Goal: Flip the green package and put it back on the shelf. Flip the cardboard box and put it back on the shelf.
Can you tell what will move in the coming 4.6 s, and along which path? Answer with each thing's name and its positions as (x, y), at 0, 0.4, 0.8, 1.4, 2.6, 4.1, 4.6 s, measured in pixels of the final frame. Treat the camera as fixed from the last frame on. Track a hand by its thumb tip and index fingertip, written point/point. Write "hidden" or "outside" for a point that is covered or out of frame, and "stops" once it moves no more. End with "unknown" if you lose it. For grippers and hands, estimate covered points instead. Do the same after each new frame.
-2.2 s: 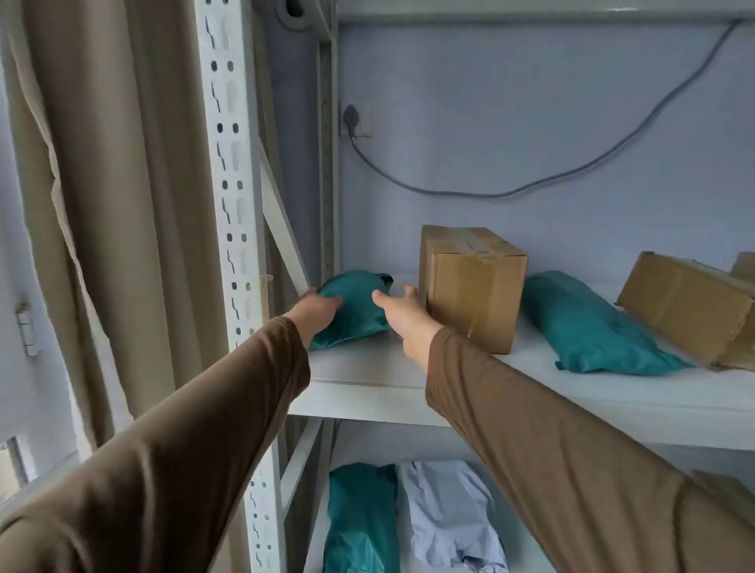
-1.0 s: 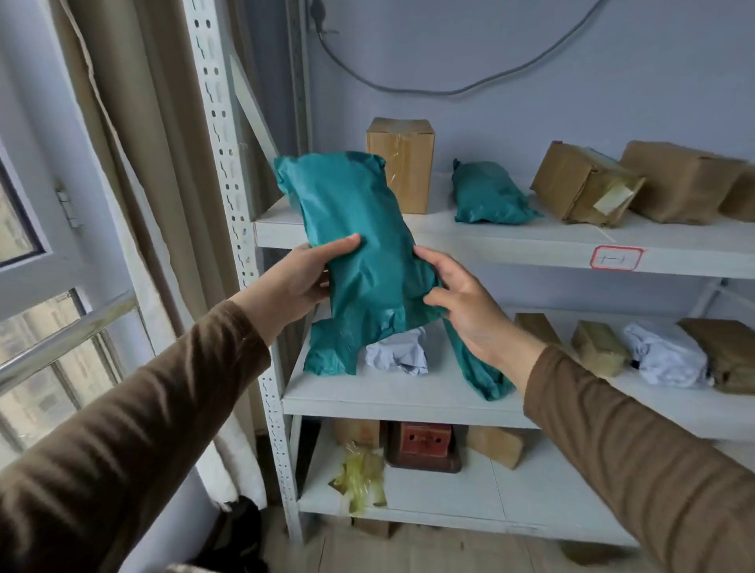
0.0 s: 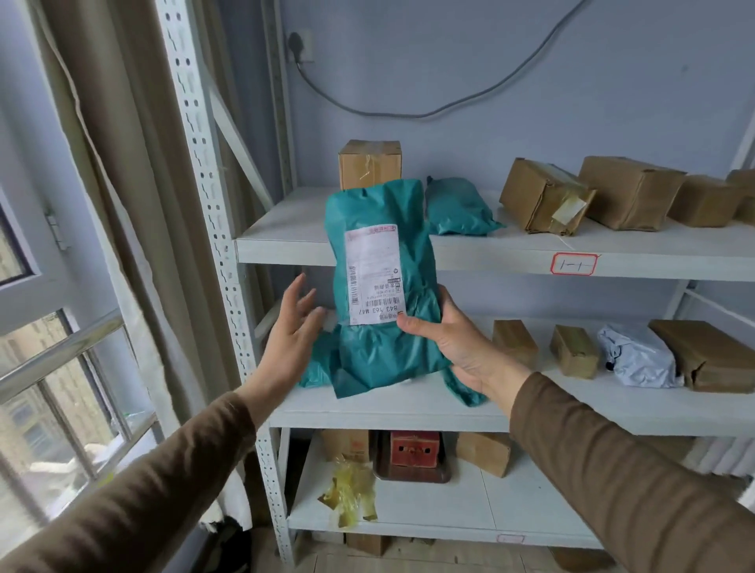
small green mailer bag: (381, 284) (306, 218) (291, 186) (300, 202) stops
large cardboard box with 09 sticker: (370, 165) (370, 165) (370, 165) (370, 165) (412, 169) (510, 334) (515, 279)
left hand: (327, 312)/(308, 271) (293, 260)/(278, 240) (273, 205)/(268, 198) (277, 201)/(265, 189) (378, 212)/(381, 199) (401, 340)/(439, 292) (437, 276)/(475, 282)
right hand: (395, 322)/(407, 288) (318, 234)/(321, 232) (313, 206)/(313, 205) (317, 206)/(328, 200) (442, 210)/(446, 202) (599, 279)/(577, 320) (572, 242)/(536, 253)

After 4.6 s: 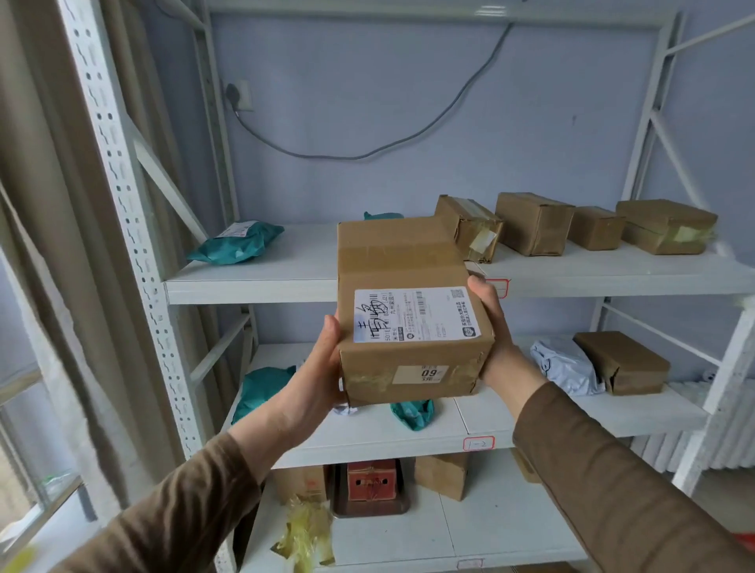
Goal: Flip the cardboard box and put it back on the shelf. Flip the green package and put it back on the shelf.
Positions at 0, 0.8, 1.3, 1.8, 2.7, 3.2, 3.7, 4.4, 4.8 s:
large cardboard box with 09 sticker: (410, 310) (318, 226) stops
long green mailer bag: (382, 216) (382, 216) (382, 216) (382, 216) (425, 254) (483, 300) (551, 343) (496, 275) (439, 231)
left hand: (330, 312)/(378, 314) (278, 191)/(296, 218) (283, 197)/(294, 219) (312, 180)/(305, 164) (408, 252)/(408, 270) (482, 290)/(471, 295) (489, 329)/(498, 306) (498, 314)/(453, 286) (421, 243)/(390, 227)
right hand: (448, 275)/(438, 283) (351, 215)/(351, 221) (339, 213)/(346, 224) (371, 203)/(383, 194) (470, 279)/(451, 249) (553, 285)/(536, 277) (598, 292)/(547, 323) (500, 278)/(501, 271) (442, 232)/(440, 219)

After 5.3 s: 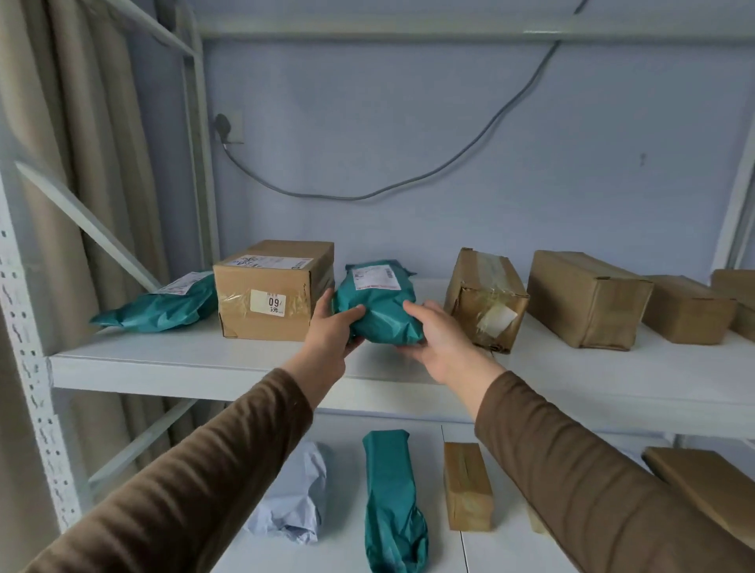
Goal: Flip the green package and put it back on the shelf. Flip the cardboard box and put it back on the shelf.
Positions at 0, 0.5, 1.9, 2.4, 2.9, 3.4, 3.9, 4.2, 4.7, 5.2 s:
long worn taped cardboard box: (486, 299) (486, 299) (704, 390) (680, 430) (667, 437) (606, 336) (513, 300) (503, 303) (510, 293) (510, 293)
left hand: (365, 308)/(338, 287) (385, 324)/(358, 303) (750, 410)/(657, 385) (617, 448)/(658, 452) (617, 442)/(642, 454) (620, 351)/(584, 355) (504, 280)/(513, 301) (491, 270)/(471, 291) (607, 256)/(574, 242) (609, 282)/(581, 245)
right hand: (402, 305)/(404, 306) (420, 335)/(417, 312) outside outside outside/(754, 490) (682, 329)/(618, 349) (547, 284)/(521, 304) (547, 289)/(534, 295) (654, 268)/(662, 269) (635, 283)/(634, 283)

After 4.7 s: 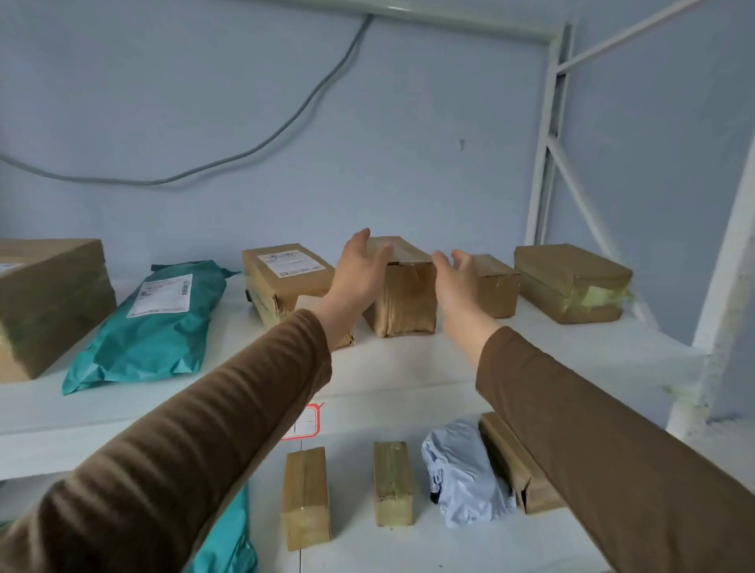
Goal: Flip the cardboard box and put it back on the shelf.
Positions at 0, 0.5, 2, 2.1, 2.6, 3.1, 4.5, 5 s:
medium cardboard box: (402, 287) (406, 286) (400, 284) (399, 285) (398, 286) (448, 257) outside (577, 565)
left hand: (384, 239)/(364, 226) (389, 268)/(367, 229) (316, 297)/(327, 263) (308, 305)/(322, 267) (387, 250)/(362, 240) (437, 267)/(422, 251) outside outside/(549, 552)
right hand: (438, 249)/(453, 249) (422, 265)/(431, 265) (421, 277)/(415, 282) (420, 275)/(414, 282) (429, 245)/(424, 262) (480, 256)/(463, 258) outside outside

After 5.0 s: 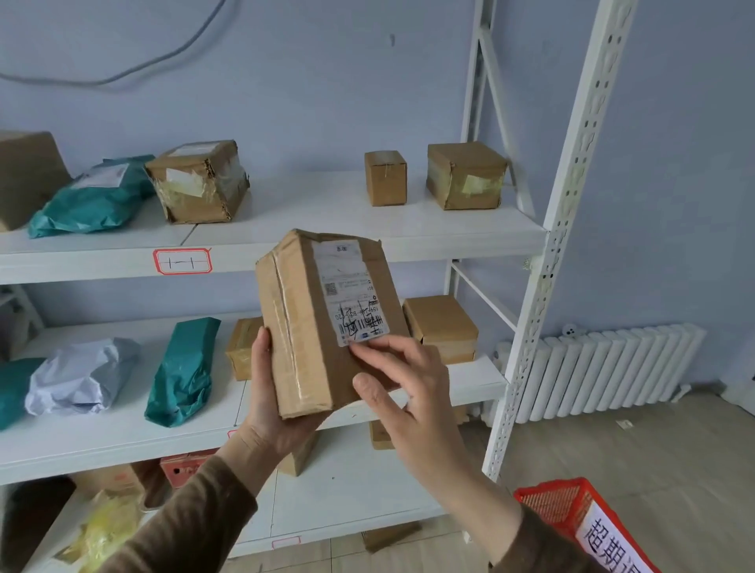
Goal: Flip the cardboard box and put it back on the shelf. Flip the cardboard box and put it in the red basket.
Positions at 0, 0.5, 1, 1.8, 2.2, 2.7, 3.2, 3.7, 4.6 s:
medium cardboard box: (330, 321) (346, 292) (327, 170) (299, 178) stops
small cardboard box: (386, 177) (386, 177) (386, 177) (386, 177) (386, 177) (387, 178) (448, 249) (487, 320) (470, 335)
left hand: (268, 326)/(330, 324) (281, 298)/(333, 303) (317, 195)/(303, 168) (287, 182)/(255, 140) (364, 158)/(359, 133) (369, 164)/(372, 167) (413, 253)/(431, 242) (469, 328)/(470, 322) (442, 317)/(463, 321)
right hand: (358, 371)/(355, 341) (379, 319)/(368, 310) (360, 158)/(366, 177) (328, 159)/(347, 159) (397, 167)/(415, 159) (396, 158)/(393, 167) (497, 246)/(469, 248) (529, 345)/(531, 314) (538, 353)/(523, 320)

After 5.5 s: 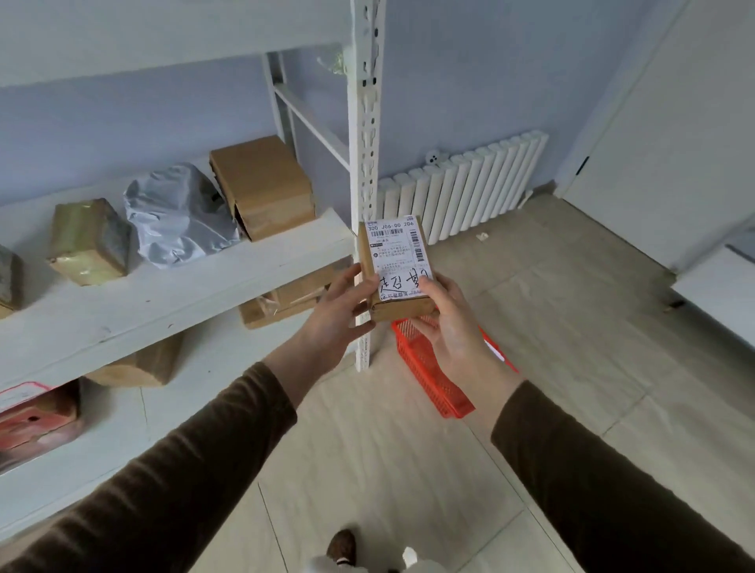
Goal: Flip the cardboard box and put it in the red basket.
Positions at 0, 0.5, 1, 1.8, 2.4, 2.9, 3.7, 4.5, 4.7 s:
small cardboard box: (396, 267) (517, 278) (501, 284) (438, 343) (417, 352) (427, 346) (427, 346) hidden hidden
left hand: (382, 276)/(371, 265) (515, 298)/(490, 279) (504, 301)/(481, 295) (442, 352)/(443, 354) (420, 364)/(416, 373) (436, 342)/(440, 343) (379, 146)/(379, 142) outside outside
right hand: (417, 282)/(419, 275) (535, 292)/(527, 287) (515, 285)/(507, 296) (445, 346)/(444, 348) (428, 358)/(425, 356) (445, 337)/(442, 337) (407, 118)/(397, 127) outside outside

